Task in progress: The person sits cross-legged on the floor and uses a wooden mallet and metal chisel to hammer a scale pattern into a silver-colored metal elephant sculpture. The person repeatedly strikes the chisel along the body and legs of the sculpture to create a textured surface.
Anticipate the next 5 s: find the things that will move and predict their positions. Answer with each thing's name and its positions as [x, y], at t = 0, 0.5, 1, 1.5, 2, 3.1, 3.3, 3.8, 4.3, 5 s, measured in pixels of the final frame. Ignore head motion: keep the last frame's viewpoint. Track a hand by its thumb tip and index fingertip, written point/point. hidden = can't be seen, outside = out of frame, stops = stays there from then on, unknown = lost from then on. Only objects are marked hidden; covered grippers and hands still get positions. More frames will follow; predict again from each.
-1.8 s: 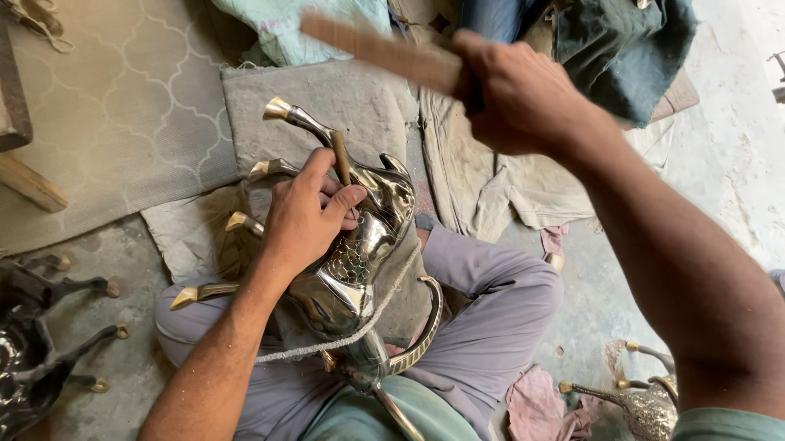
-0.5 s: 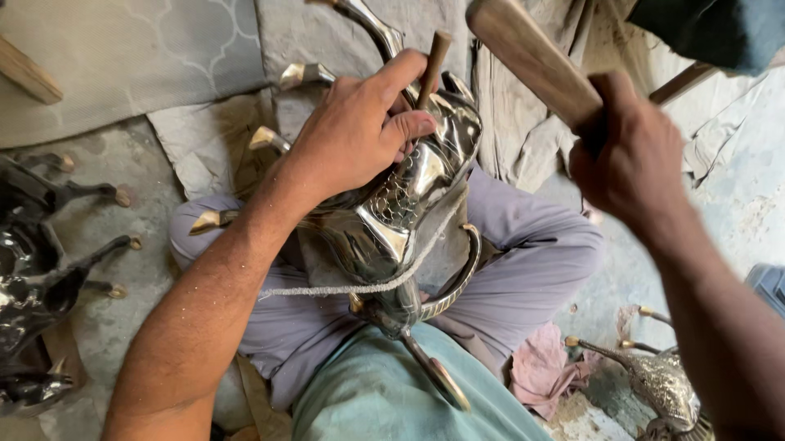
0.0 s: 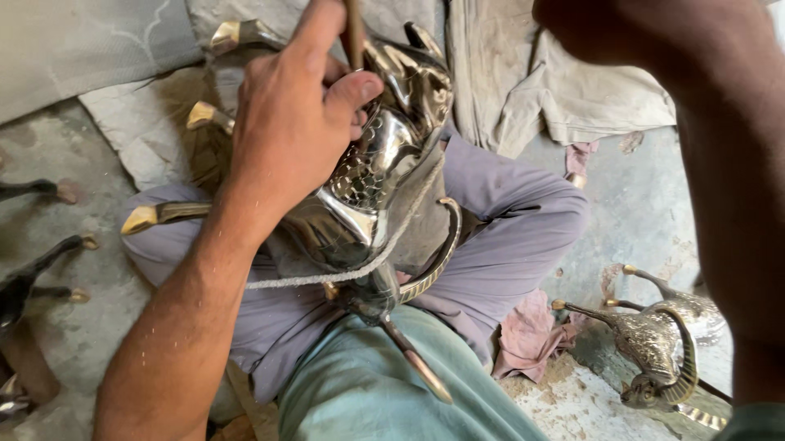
flat wooden mallet stick: [544, 13] outside outside outside [556, 118] [509, 162] [545, 139] outside outside [593, 75]
small metal chisel: [356, 51] [304, 71] [326, 57] [369, 33] [450, 62] [421, 22] [437, 30] [385, 9] [364, 22] [456, 59]
left hand: [378, 76]/[354, 33] [344, 72]/[304, 68] [368, 65]/[327, 61] [401, 66]/[365, 58] [438, 99]/[441, 57] [427, 71]/[413, 28] [437, 75]/[431, 29] [407, 57]/[377, 25] [396, 56]/[361, 38] [444, 98]/[442, 62]

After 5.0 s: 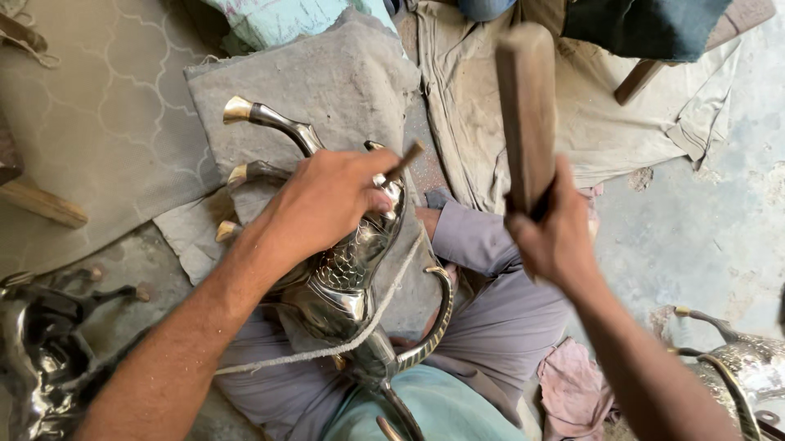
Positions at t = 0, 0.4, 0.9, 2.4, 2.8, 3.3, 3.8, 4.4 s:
flat wooden mallet stick: [530, 153] [498, 190] [413, 52] [518, 157] [456, 58] [500, 93] [297, 46] [492, 58]
small metal chisel: [396, 170] [400, 180] [322, 170] [399, 179] [334, 172] [290, 209] [291, 213] [320, 169]
left hand: [393, 199]/[386, 174] [389, 206]/[390, 184] [350, 188]/[327, 179] [380, 195]/[386, 176] [358, 194]/[330, 176] [316, 206]/[297, 213] [320, 206]/[297, 219] [345, 185]/[321, 178]
right hand: [526, 208]/[529, 163] [510, 222]/[514, 181] [465, 82]/[437, 50] [524, 198]/[524, 160] [504, 84]/[470, 64] [505, 101]/[471, 80] [355, 58]/[308, 19] [515, 59]/[489, 44]

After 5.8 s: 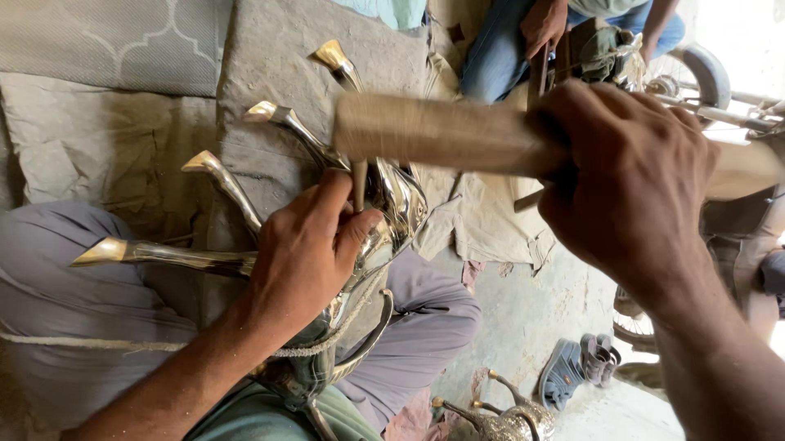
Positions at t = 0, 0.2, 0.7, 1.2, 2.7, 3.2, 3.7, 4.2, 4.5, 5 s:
flat wooden mallet stick: [558, 145] [531, 146] [541, 133] [543, 92] [438, 356] [463, 340] [436, 344] [442, 337] [477, 308] [500, 336]
small metal chisel: [359, 196] [354, 202] [324, 180] [373, 174] [179, 291] [303, 291] [305, 300] [368, 270] [393, 279] hidden
left hand: [382, 216]/[356, 198] [376, 214]/[348, 207] [357, 192]/[324, 189] [388, 208]/[374, 171] [221, 294]/[192, 273] [325, 301]/[305, 277] [332, 305]/[303, 282] [386, 274]/[365, 261] [412, 275]/[398, 269] [373, 265]/[373, 255]
right hand: [558, 139]/[552, 121] [559, 150]/[550, 137] [501, 126]/[497, 113] [550, 143]/[537, 108] [422, 351]/[433, 343] [425, 378]/[445, 352] [414, 360]/[423, 354] [426, 349]/[440, 337] [448, 341]/[470, 323] [518, 322]/[528, 320]

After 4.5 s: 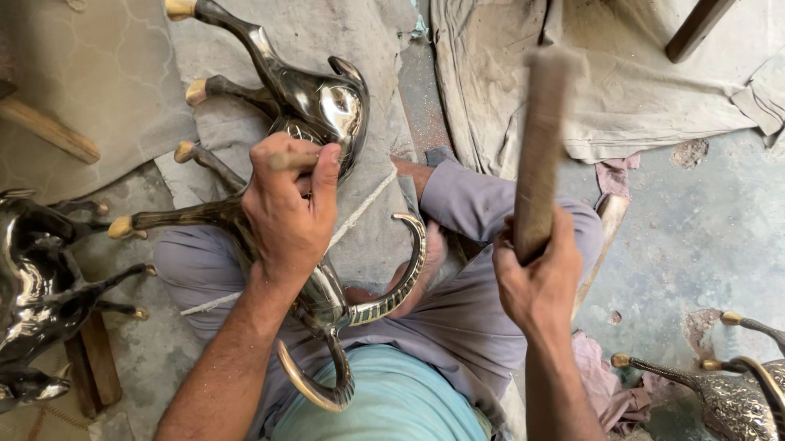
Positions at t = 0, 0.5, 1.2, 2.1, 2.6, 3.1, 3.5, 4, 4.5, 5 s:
flat wooden mallet stick: [537, 184] [469, 181] [488, 186] [509, 152] [515, 155] [511, 201] [490, 239] [426, 243] [449, 253] [546, 218]
small metal chisel: [304, 160] hidden hidden [330, 150] [354, 144] [424, 134] [346, 105] [245, 164] [295, 173] [340, 186]
shiny horned animal sculpture with partial scale pattern: [300, 153] [300, 153] [300, 153] [300, 153] [300, 153] [300, 153] [300, 153] [291, 177] [291, 192] [296, 193]
left hand: [337, 151]/[304, 147] [336, 168]/[325, 155] [359, 168]/[337, 147] [358, 155]/[325, 140] [368, 158]/[348, 124] [393, 139]/[398, 127] [366, 149]/[345, 112] [275, 190]/[244, 167] [326, 197]/[293, 164] [358, 208]/[337, 171]
right hand: [504, 241]/[536, 208] [501, 152]/[507, 139] [556, 185]/[553, 153] [557, 189]/[573, 166] [553, 206]/[557, 164] [507, 262]/[527, 227] [460, 278]/[478, 251] [398, 245]/[399, 237] [418, 265]/[434, 253] [507, 261]/[552, 233]

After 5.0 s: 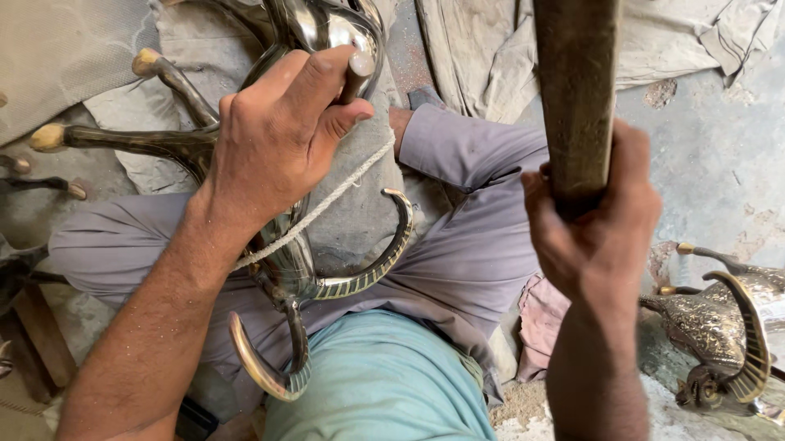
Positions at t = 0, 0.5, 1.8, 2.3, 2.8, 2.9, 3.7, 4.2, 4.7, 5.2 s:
flat wooden mallet stick: [579, 116] [493, 193] [554, 148] [504, 199] [476, 217] [494, 220] [457, 186] [518, 211] [468, 209] [498, 213]
small metal chisel: [352, 83] hidden [382, 122] [365, 113] [347, 103] [341, 100] [390, 117] [420, 128] [403, 124] [386, 120]
left hand: [372, 111]/[348, 64] [333, 127]/[319, 118] [378, 136]/[361, 125] unknown
right hand: [533, 170]/[585, 132] [550, 161]/[570, 153] [536, 185]/[563, 161] [467, 236]/[496, 206] [441, 260]/[463, 226] [456, 255]/[492, 211] [515, 235]/[540, 195] [490, 254]/[535, 200] [458, 262]/[500, 207] [455, 258]/[482, 219]

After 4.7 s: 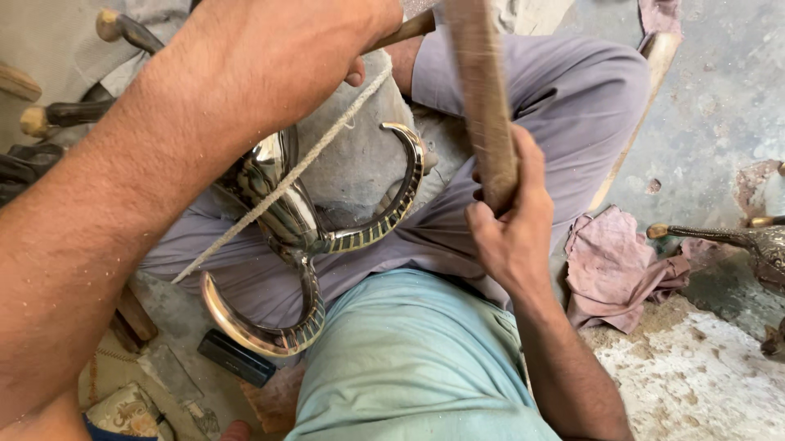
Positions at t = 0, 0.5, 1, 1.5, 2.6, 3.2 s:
flat wooden mallet stick: [488, 135] [524, 135] [492, 152] [510, 131] [498, 48] [496, 6]
small metal chisel: [374, 21] [353, 20] [388, 57] [389, 41] [328, 13] [241, 28]
right hand: [480, 200]/[527, 127] [474, 195]/[505, 145] [449, 201]/[484, 146] [462, 196]/[490, 135] [510, 132]/[543, 65] [581, 63]/outside

